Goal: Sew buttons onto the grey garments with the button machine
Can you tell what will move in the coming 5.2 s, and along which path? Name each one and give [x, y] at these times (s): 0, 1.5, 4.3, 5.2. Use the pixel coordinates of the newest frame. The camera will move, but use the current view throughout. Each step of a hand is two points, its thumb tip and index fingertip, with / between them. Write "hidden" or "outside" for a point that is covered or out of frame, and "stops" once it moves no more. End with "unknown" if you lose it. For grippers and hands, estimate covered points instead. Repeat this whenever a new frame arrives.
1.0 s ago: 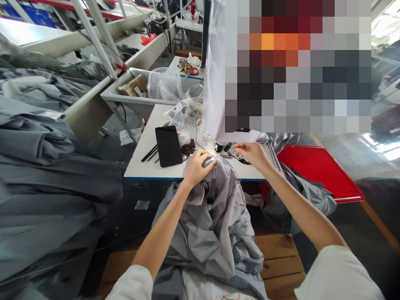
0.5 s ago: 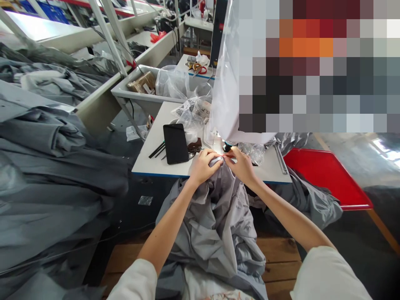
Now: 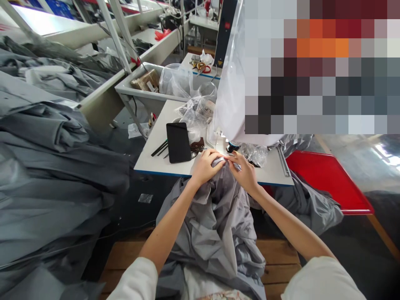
grey garment: [216, 225] [216, 225] [231, 199] hidden
right hand: [230, 162]/[229, 152] [232, 154]/[230, 154] unknown

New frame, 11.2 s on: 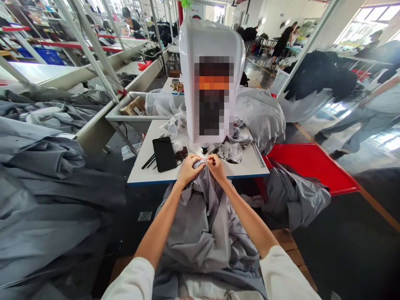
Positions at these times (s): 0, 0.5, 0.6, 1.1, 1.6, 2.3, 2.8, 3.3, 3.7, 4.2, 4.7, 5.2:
grey garment: [203, 223] [205, 224] [206, 223] [206, 224] [207, 219] [213, 220] [215, 220] [214, 211] [210, 210] stops
left hand: [204, 164]/[203, 160] [204, 163]/[203, 160] [204, 164]/[203, 160] [203, 164]/[201, 158] [193, 157]/[195, 161] [190, 185]/[192, 183] [202, 205]/[207, 202] [198, 213]/[208, 210] [202, 222]/[209, 221] [203, 226]/[210, 223] [204, 225]/[211, 221] [205, 202]/[206, 207]
right hand: [208, 161]/[208, 161] [208, 161]/[208, 161] [208, 161]/[208, 161] [212, 159]/[209, 159] [213, 153]/[212, 156] [225, 182]/[224, 182] [233, 179]/[228, 172] [238, 134]/[234, 134] [236, 140]/[232, 139] [236, 137]/[233, 137] [239, 133]/[236, 132] [210, 160]/[208, 156]

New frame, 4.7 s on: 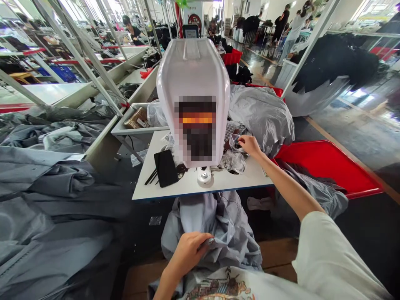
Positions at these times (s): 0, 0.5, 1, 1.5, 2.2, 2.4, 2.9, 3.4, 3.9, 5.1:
grey garment: [211, 230] [211, 232] [207, 234] [208, 229] [214, 229] [213, 226] [211, 225] [210, 225] [210, 225] [213, 221]
left hand: [206, 244]/[213, 240] [206, 222]/[208, 225] [205, 208]/[206, 214] [206, 196]/[204, 205] [202, 175]/[198, 185] [201, 171]/[200, 179] [200, 172]/[199, 178] [198, 175]/[203, 173] [204, 177]/[204, 173] [204, 177]/[204, 174]
right hand: [240, 142]/[237, 140] [210, 176]/[208, 171] [205, 175]/[204, 173] [205, 174]/[204, 172] [209, 174]/[213, 180] [208, 170]/[211, 173] [207, 170]/[211, 174] [209, 171]/[210, 171] [214, 175]/[212, 173] [238, 166]/[235, 166]

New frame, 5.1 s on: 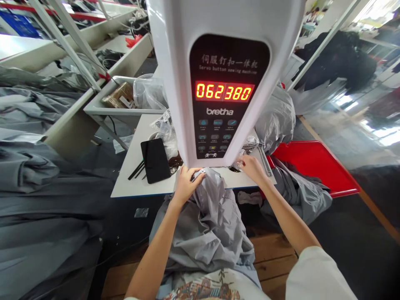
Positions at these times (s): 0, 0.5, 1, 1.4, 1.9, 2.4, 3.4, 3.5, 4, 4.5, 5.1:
grey garment: [211, 225] [212, 225] [207, 225] stops
right hand: [240, 163]/[236, 163] [238, 162]/[238, 162] [244, 163]/[243, 164] [207, 170]/[206, 173] [201, 169]/[205, 175] [203, 169]/[204, 172] [205, 170]/[205, 171] [205, 170]/[204, 171] [204, 170]/[203, 171] [203, 172]/[203, 172] [227, 159]/[225, 161]

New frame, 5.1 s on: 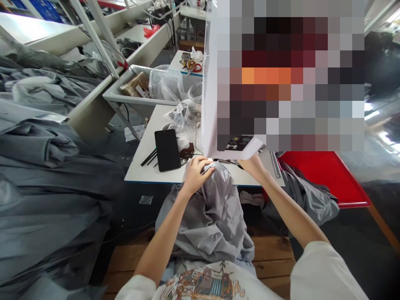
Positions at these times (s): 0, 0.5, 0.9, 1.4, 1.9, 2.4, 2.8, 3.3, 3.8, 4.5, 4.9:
right hand: [237, 156]/[235, 158] [238, 158]/[236, 160] [239, 157]/[237, 159] [237, 158]/[236, 160] [239, 159]/[237, 158] [237, 158]/[236, 159] [235, 158]/[234, 158] [238, 160]/[237, 162] [215, 164]/[215, 167] stops

